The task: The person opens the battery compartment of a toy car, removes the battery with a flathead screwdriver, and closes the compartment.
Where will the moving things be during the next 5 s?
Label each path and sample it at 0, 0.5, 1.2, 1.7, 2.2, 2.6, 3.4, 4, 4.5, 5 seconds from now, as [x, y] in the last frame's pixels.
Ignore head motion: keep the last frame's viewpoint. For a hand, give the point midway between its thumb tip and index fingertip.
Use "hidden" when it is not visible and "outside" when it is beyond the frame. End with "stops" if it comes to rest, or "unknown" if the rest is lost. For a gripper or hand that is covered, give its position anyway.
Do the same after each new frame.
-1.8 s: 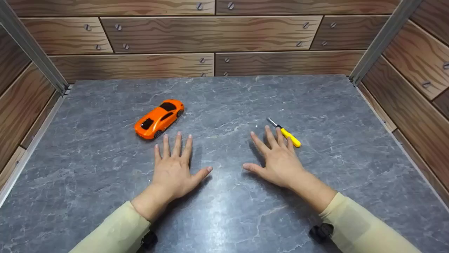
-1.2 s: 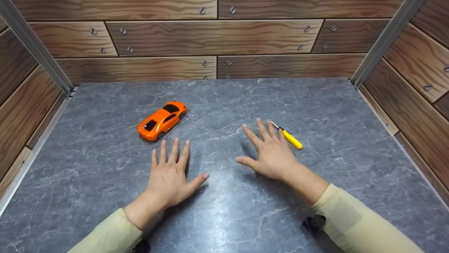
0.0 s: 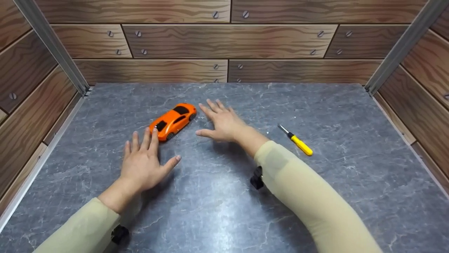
orange toy car: [173, 122] [173, 122] [172, 120] [173, 121] [184, 123] [196, 124] [216, 132] [229, 142] [234, 152] [235, 160]
right hand: [205, 122] [196, 122] [194, 124] [197, 127] unknown

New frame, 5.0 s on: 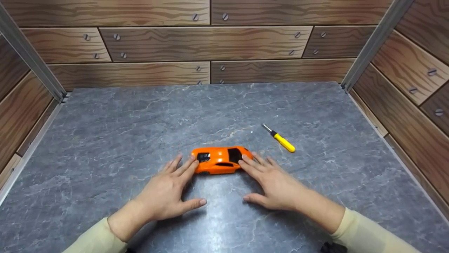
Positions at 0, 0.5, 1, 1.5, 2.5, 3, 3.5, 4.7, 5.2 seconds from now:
left hand: [209, 181] [210, 185] [209, 182] [205, 171] [206, 166] [206, 167] [206, 167] [205, 160] [205, 154]

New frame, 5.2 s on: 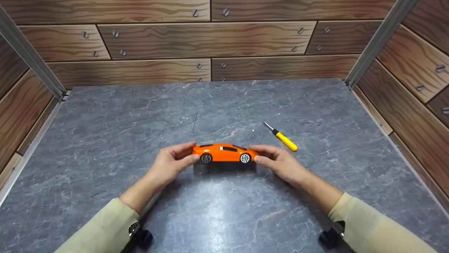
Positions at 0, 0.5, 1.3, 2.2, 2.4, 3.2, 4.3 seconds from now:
orange toy car: [225, 153] [225, 147] [225, 143] [226, 141] [226, 142] [226, 147] [225, 151]
left hand: [205, 154] [206, 149] [204, 141] [205, 141] [206, 141] [208, 146] [209, 150]
right hand: [257, 155] [259, 151] [259, 144] [260, 141] [260, 141] [258, 145] [257, 147]

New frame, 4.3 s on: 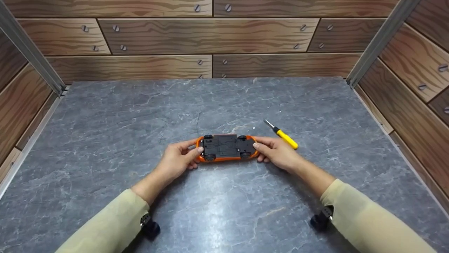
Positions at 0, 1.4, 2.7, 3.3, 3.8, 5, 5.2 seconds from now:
left hand: [210, 147] [211, 162] [219, 179] [229, 187] [234, 190] [224, 159] [224, 160]
right hand: [257, 144] [256, 159] [248, 143] [239, 136] [236, 136] [244, 140] [242, 143]

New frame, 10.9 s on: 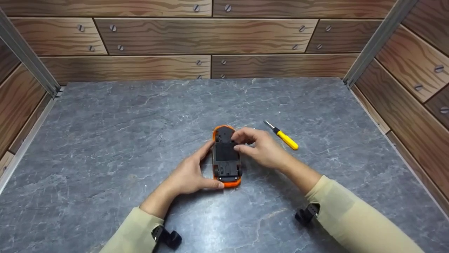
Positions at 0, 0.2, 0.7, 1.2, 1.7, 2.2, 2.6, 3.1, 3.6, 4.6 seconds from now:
black battery cover: [226, 151] [226, 152] [227, 144] [240, 130] [249, 126] [251, 126] [253, 128] [253, 133] stops
right hand: [239, 147] [238, 146] [240, 141] [255, 130] [265, 129] [267, 131] [268, 132] [267, 139] stops

